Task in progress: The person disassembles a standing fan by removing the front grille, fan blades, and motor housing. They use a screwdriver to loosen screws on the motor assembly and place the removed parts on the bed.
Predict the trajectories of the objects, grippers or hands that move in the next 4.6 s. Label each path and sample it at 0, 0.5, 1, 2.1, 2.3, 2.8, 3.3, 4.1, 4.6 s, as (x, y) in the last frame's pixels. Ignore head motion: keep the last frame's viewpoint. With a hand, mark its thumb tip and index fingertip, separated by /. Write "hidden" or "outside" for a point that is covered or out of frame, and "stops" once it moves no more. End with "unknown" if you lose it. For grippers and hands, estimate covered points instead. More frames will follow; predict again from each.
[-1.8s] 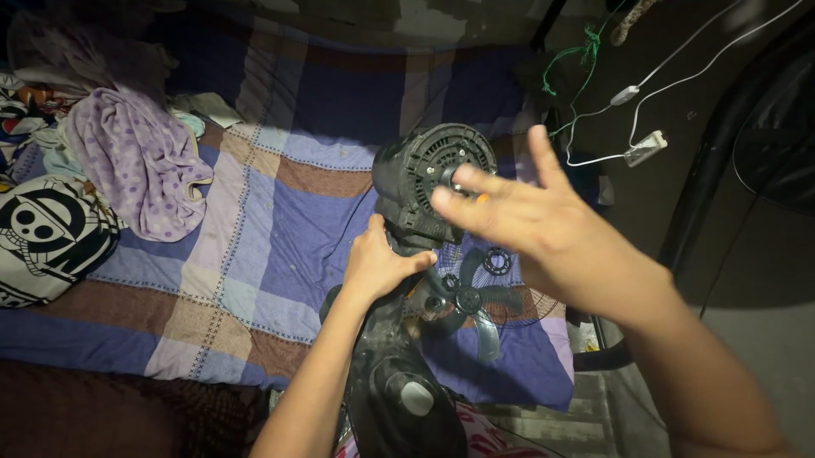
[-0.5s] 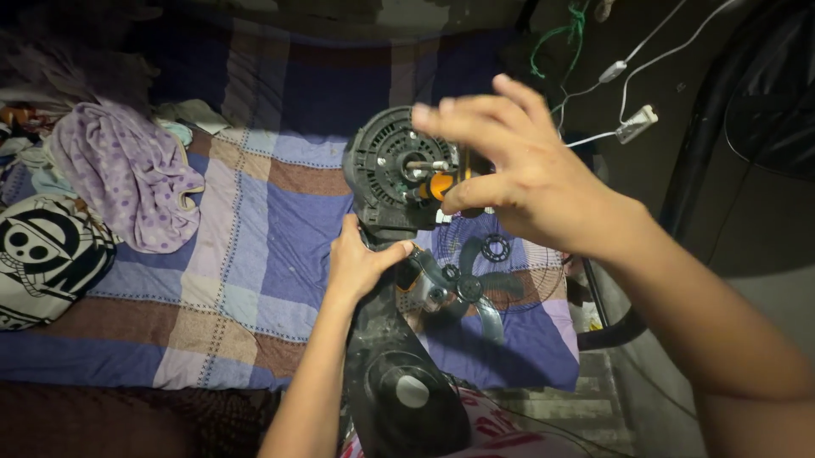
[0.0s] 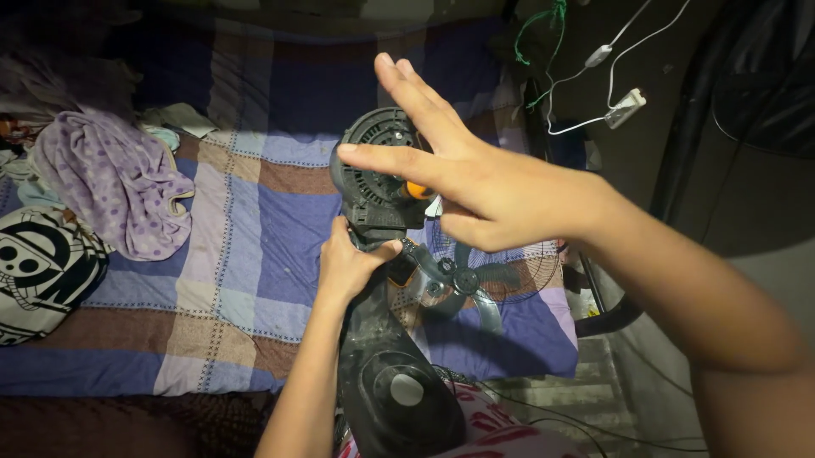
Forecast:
orange and black T-handle screwdriver: (423, 190) (423, 183) (423, 177) (401, 172) (403, 173) (405, 180) (413, 207) (405, 185) (467, 138)
left hand: (400, 243)/(362, 221) (395, 242)/(357, 221) (393, 242)/(355, 223) (383, 240)/(347, 223) stops
right hand: (446, 211)/(355, 165) (429, 219)/(421, 214) (471, 231)/(403, 187) (438, 188)/(381, 163) (433, 178)/(373, 188) (455, 221)/(409, 200) (442, 197)/(410, 206) (440, 205)/(375, 215) (486, 152)/(486, 151)

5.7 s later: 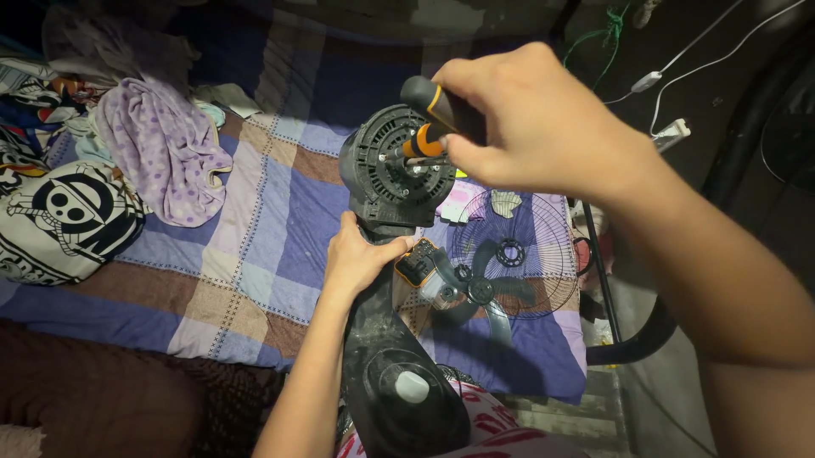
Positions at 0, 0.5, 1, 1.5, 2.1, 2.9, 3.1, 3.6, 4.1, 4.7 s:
orange and black T-handle screwdriver: (430, 135) (425, 137) (409, 109) (416, 117) (396, 137) (436, 129) (395, 132) (420, 124) (410, 131) (410, 140)
right hand: (454, 144)/(453, 106) (442, 145)/(442, 112) (400, 145)/(411, 91) (449, 177)/(406, 157) (407, 160)/(377, 61) (456, 132)/(390, 28) (448, 142)/(396, 130) (437, 148)/(370, 88) (428, 134)/(421, 119) (450, 135)/(383, 116)

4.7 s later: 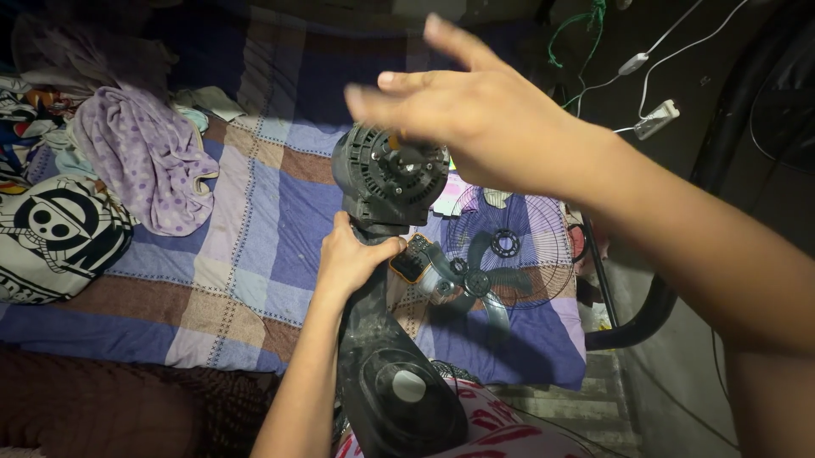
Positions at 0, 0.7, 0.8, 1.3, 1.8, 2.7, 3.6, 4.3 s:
orange and black T-handle screwdriver: (397, 136) (402, 145) (403, 140) (406, 114) (414, 113) (450, 98) (439, 113) (442, 100)
right hand: (437, 129)/(369, 113) (409, 155)/(320, 92) (423, 137)/(331, 105) (420, 133)/(404, 124) (411, 132)/(408, 130) (473, 111)/(472, 70) (455, 132)/(451, 95) (447, 90)/(460, 81)

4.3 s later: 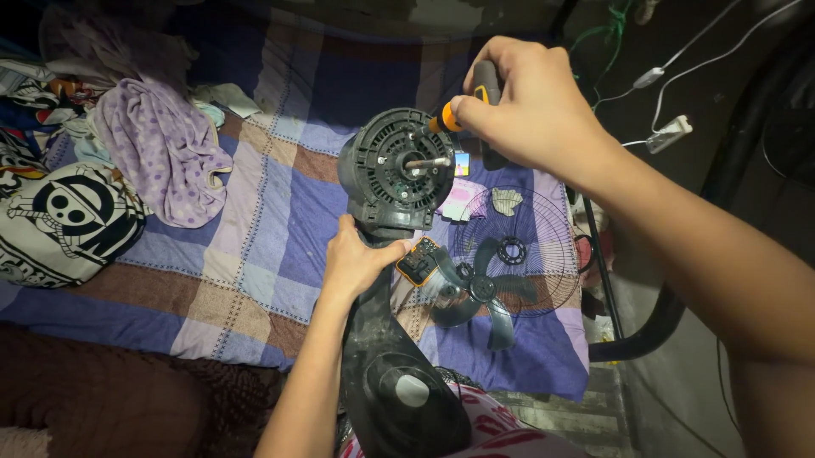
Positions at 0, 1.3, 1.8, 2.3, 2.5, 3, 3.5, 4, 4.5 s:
black fan body with motor: (373, 294) (357, 273) (358, 269) (354, 268) (354, 266) (352, 264) (358, 264) (356, 267) (369, 271)
orange and black T-handle screwdriver: (458, 113) (409, 100) (404, 87) (399, 107) (401, 119) (424, 115) (406, 89) (405, 123) (428, 128)
left hand: (406, 245)/(363, 224) (383, 237)/(354, 212) (386, 231)/(359, 207) (383, 230)/(353, 207) (381, 229)/(353, 207) (382, 228)/(354, 203) (386, 228)/(359, 205) (385, 231)/(359, 210) (397, 233)/(376, 213)
right hand: (464, 104)/(476, 96) (407, 86)/(453, 13) (400, 127)/(398, 123) (432, 146)/(409, 36) (415, 128)/(405, 102) (425, 116)/(445, 5) (402, 153)/(352, 86) (420, 116)/(396, 78) (437, 136)/(394, 60)

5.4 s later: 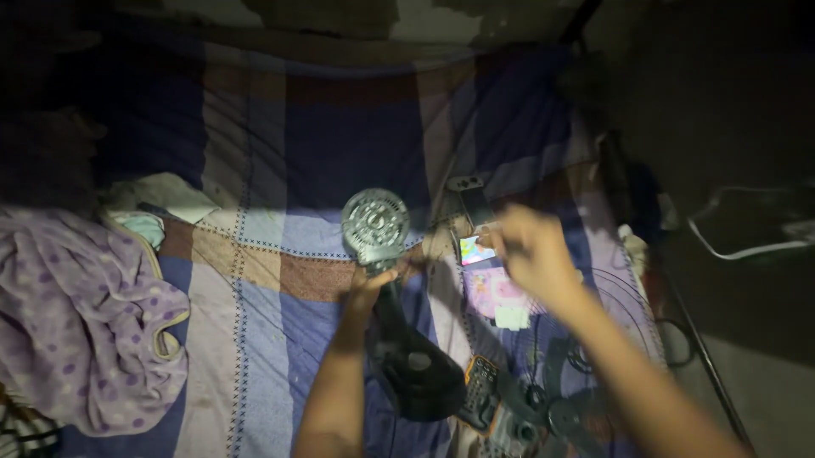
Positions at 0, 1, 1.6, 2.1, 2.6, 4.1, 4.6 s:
black fan body with motor: (392, 316) (366, 297) (369, 289) (366, 287) (375, 298) (384, 341) (379, 356)
orange and black T-handle screwdriver: (490, 237) hidden hidden hidden hidden outside (424, 424)
left hand: (387, 278)/(391, 264) (328, 352)/(305, 321) (333, 346)/(312, 313) (330, 344)/(311, 315) (390, 246)/(357, 212) (407, 257)/(410, 232) (384, 234)/(405, 244)
right hand: (510, 252)/(491, 243) (431, 355)/(420, 324) (426, 360)/(424, 321) (421, 362)/(419, 325) (424, 365)/(422, 332) (378, 450)/(387, 421) (416, 443)/(414, 412)

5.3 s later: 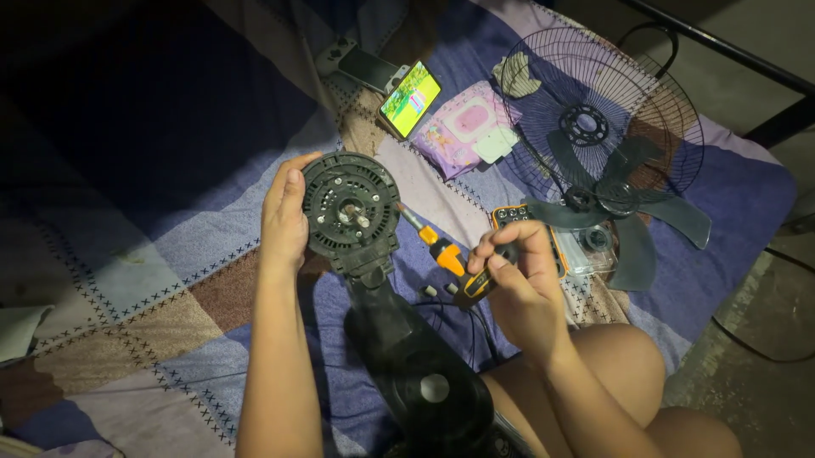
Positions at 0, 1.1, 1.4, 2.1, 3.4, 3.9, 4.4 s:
orange and black T-handle screwdriver: (450, 258) (428, 209) (426, 201) (420, 224) (400, 202) (400, 202) (382, 214)
left hand: (294, 167)/(320, 160) (309, 175)/(328, 165) (311, 173)/(331, 163) (311, 171)/(330, 163) (313, 171)/(334, 162) (315, 173)/(334, 161) (320, 174)/(337, 162)
right hand: (493, 265)/(499, 242) (428, 178)/(442, 125) (450, 230)/(417, 211) (438, 252)/(420, 230) (428, 218)/(408, 194) (436, 215)/(409, 186) (393, 239)/(399, 195)

